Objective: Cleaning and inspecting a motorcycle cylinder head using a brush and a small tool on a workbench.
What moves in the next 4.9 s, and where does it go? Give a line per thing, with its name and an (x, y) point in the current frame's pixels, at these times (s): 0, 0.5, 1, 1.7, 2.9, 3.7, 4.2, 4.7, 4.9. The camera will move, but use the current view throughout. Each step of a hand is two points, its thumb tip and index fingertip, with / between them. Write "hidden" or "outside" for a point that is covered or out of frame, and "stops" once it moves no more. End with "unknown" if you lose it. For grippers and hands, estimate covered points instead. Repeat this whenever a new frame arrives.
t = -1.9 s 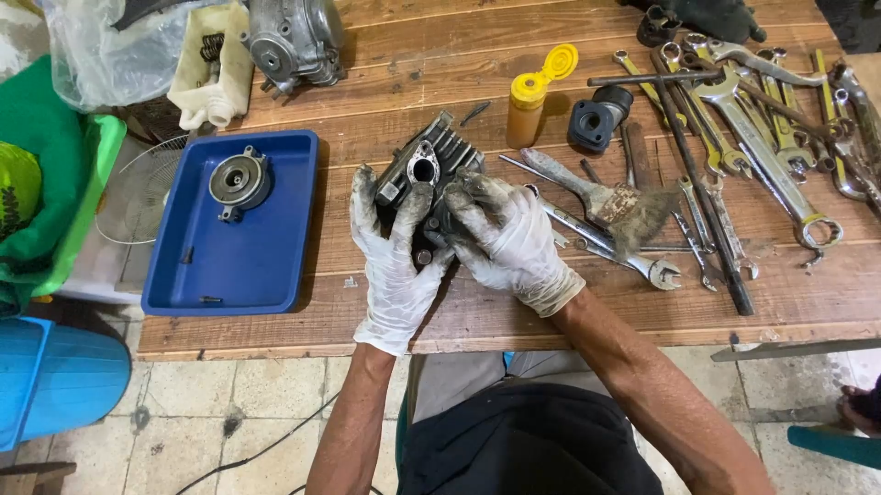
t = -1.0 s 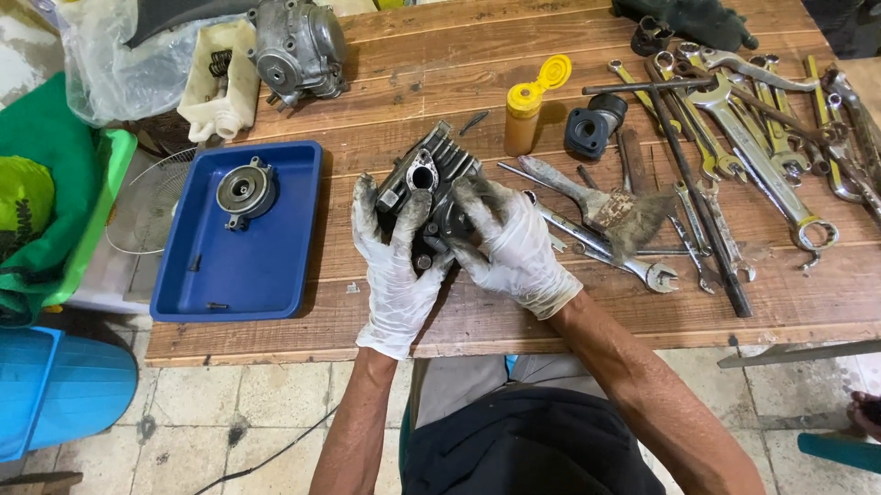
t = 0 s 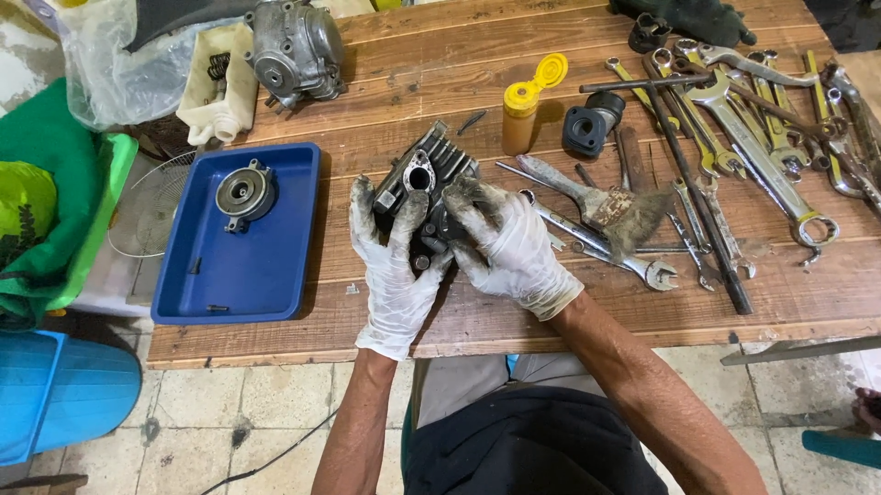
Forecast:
right hand: (452, 245)/(450, 208) (448, 233)/(447, 188) (449, 236)/(453, 193) (454, 245)/(459, 186) stops

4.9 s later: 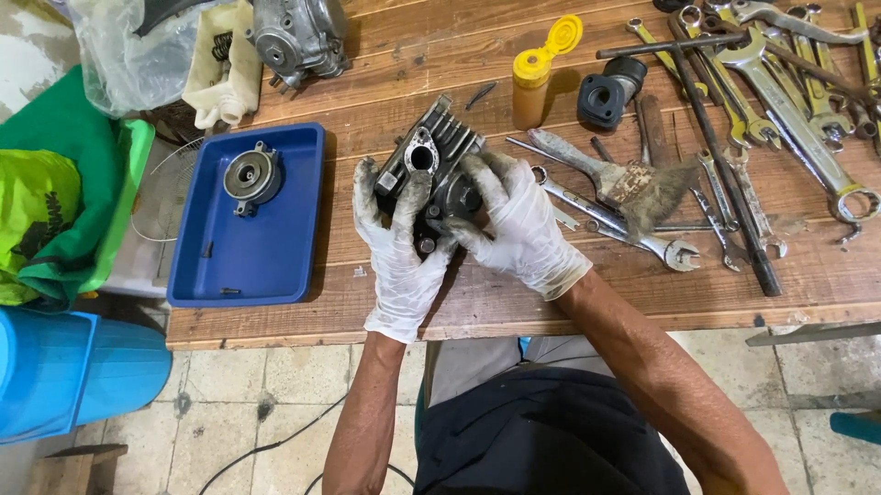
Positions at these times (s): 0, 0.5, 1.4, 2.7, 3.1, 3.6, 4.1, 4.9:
worn paint brush: (619, 183) (619, 183) (619, 183) (619, 183) (619, 183) (619, 183) (600, 171) (734, 105)
left hand: (461, 223)/(423, 178) (458, 222)/(422, 178) (460, 221)/(423, 178) (465, 209)/(435, 177) (456, 209)/(426, 170) (454, 207)/(431, 173) (463, 220)/(421, 171) (438, 204)/(423, 152)
right hand: (451, 225)/(466, 158) (449, 231)/(470, 156) (452, 223)/(467, 161) (457, 215)/(462, 157) (454, 219)/(470, 154) (472, 185)/(499, 143) (579, 191)/(621, 165) (727, 134)/(759, 116)

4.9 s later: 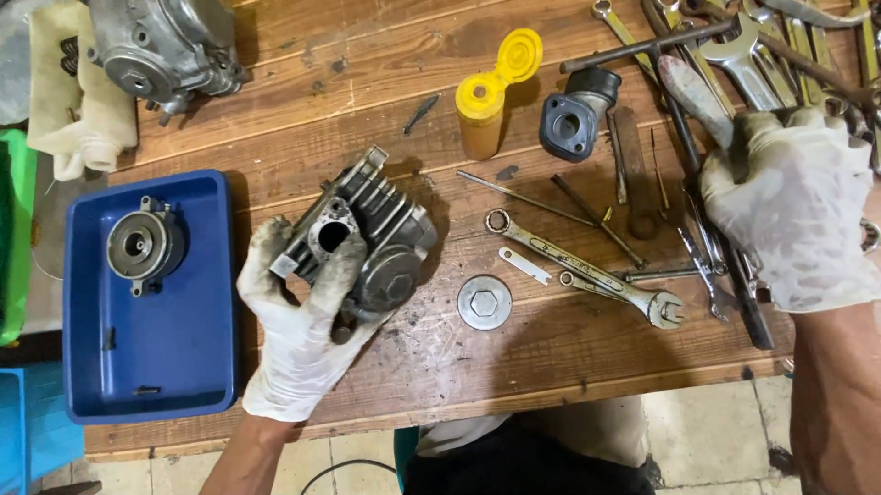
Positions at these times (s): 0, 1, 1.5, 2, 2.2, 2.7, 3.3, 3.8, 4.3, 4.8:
worn paint brush: (719, 127) (730, 150) (730, 150) (730, 150) (730, 150) (730, 150) (730, 150) (730, 150) (730, 150) (707, 108)
medium silver combination wrench: (581, 267) (526, 242) (540, 225) (541, 218) (542, 209) (317, 134) (525, 218) (584, 270) (587, 267) (592, 265)
left hand: (377, 282)/(343, 250) (378, 282)/(333, 258) (372, 285)/(329, 259) (420, 302)/(335, 262) (418, 298)/(354, 263) (422, 295)/(353, 265) (412, 300)/(358, 273) (412, 299)/(357, 267) (406, 298)/(355, 267) (404, 298)/(352, 269)
right hand: (709, 160)/(745, 137) (543, 263)/(554, 235) (589, 229)/(566, 218) unknown

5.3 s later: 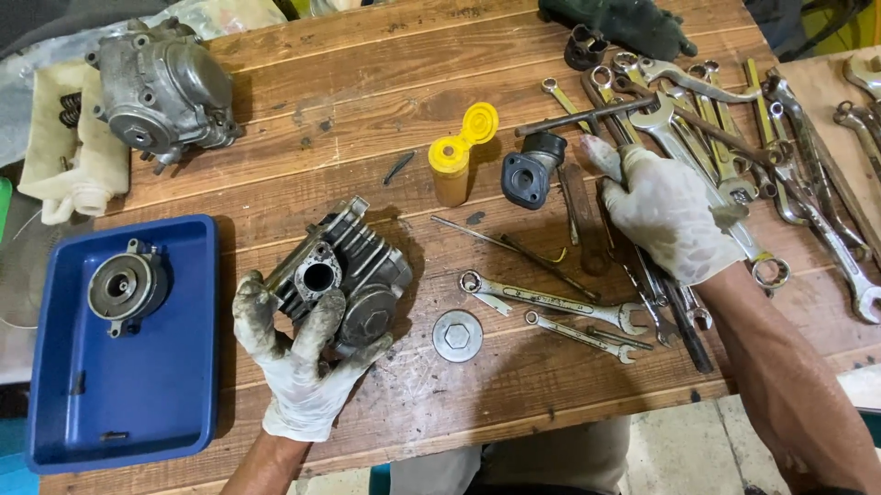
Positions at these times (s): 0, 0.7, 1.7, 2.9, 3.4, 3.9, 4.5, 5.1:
worn paint brush: (608, 162) (580, 125) (585, 239) stops
large silver wrench with yellow marks: (709, 190) (709, 190) (671, 146) (693, 167) (672, 180) (647, 195) (472, 220) (366, 151)
right hand: (607, 183)/(625, 182) (569, 148)/(579, 141) (669, 198)/(671, 185) (689, 180)/(710, 175) unknown

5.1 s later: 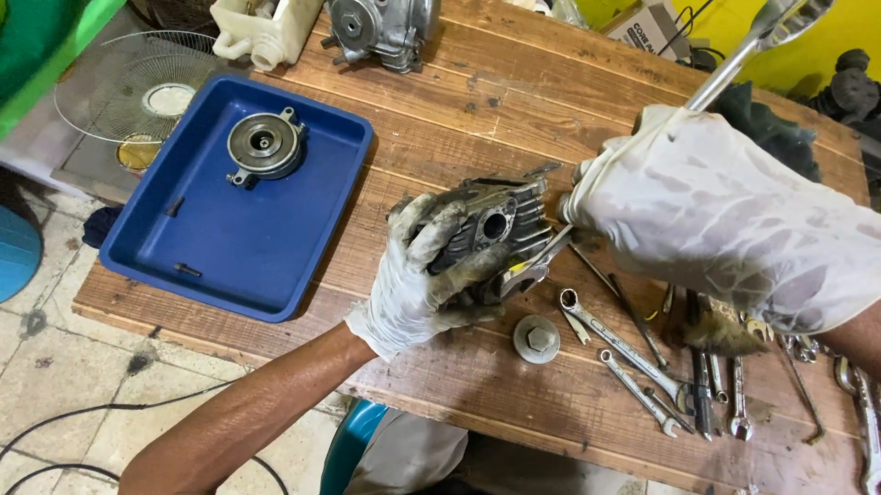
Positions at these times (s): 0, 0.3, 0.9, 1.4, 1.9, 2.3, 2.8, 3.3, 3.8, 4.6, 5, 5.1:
large silver wrench with yellow marks: (654, 144) (664, 212) (626, 294) (712, 253) (672, 235) (645, 255) (639, 268) (634, 293) (655, 288) (643, 163) (645, 186) (655, 192)
left hand: (503, 303)/(497, 250) (502, 297)/(494, 249) (502, 312)/(503, 251) (499, 289)/(494, 248) (502, 295)/(493, 248) (505, 295)/(495, 247) (505, 298)/(494, 245) (503, 296)/(498, 249) (505, 301)/(497, 250) (501, 289)/(497, 246) (491, 291)/(494, 250) (493, 287)/(494, 250)
right hand: (607, 206)/(607, 210) (640, 243)/(628, 235) (596, 309)/(584, 297) (641, 275)/(657, 256) (612, 265)/(616, 242) (600, 273)/(587, 251) (604, 287)/(597, 266) (584, 299)/(595, 287) (598, 296)/(600, 282) (614, 215)/(634, 221) (618, 232)/(609, 220) (624, 236)/(614, 223)

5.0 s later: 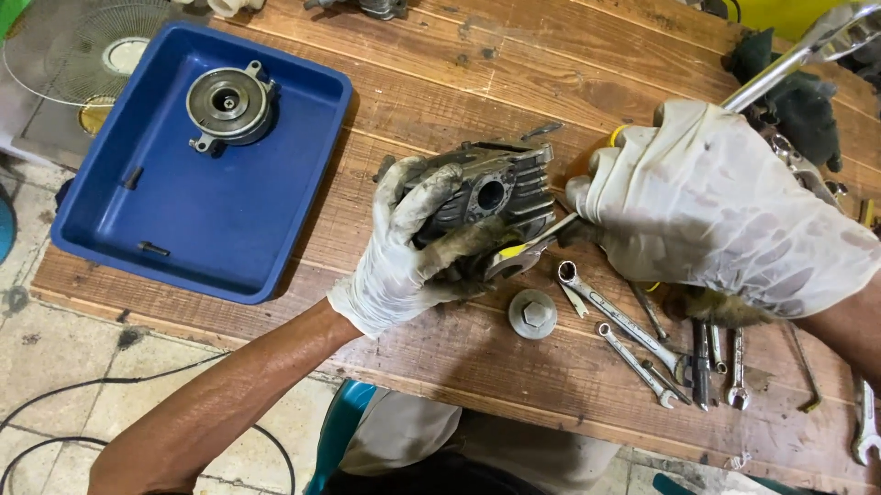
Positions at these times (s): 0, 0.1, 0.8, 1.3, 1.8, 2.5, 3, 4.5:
finned motorcycle cylinder head: (489, 206) (488, 206) (487, 203) (485, 208) (489, 205) (488, 205) (486, 203) (502, 223)
large silver wrench with yellow marks: (661, 154) (672, 162) (671, 191) (663, 203) (668, 206) (669, 199) (659, 220) (685, 332)
left hand: (486, 270)/(490, 227) (488, 266)/(490, 228) (474, 296)/(485, 228) (487, 279)/(486, 228) (491, 274)/(490, 227) (484, 283)/(481, 220) (482, 272)/(480, 222) (487, 280)/(457, 212)
right hand: (627, 207)/(618, 193) (634, 211)/(623, 197) (600, 245)/(595, 199) (587, 257)/(596, 204) (607, 225)/(609, 210) (603, 210)/(584, 179) (604, 207)/(627, 237) (662, 325)/(679, 297)

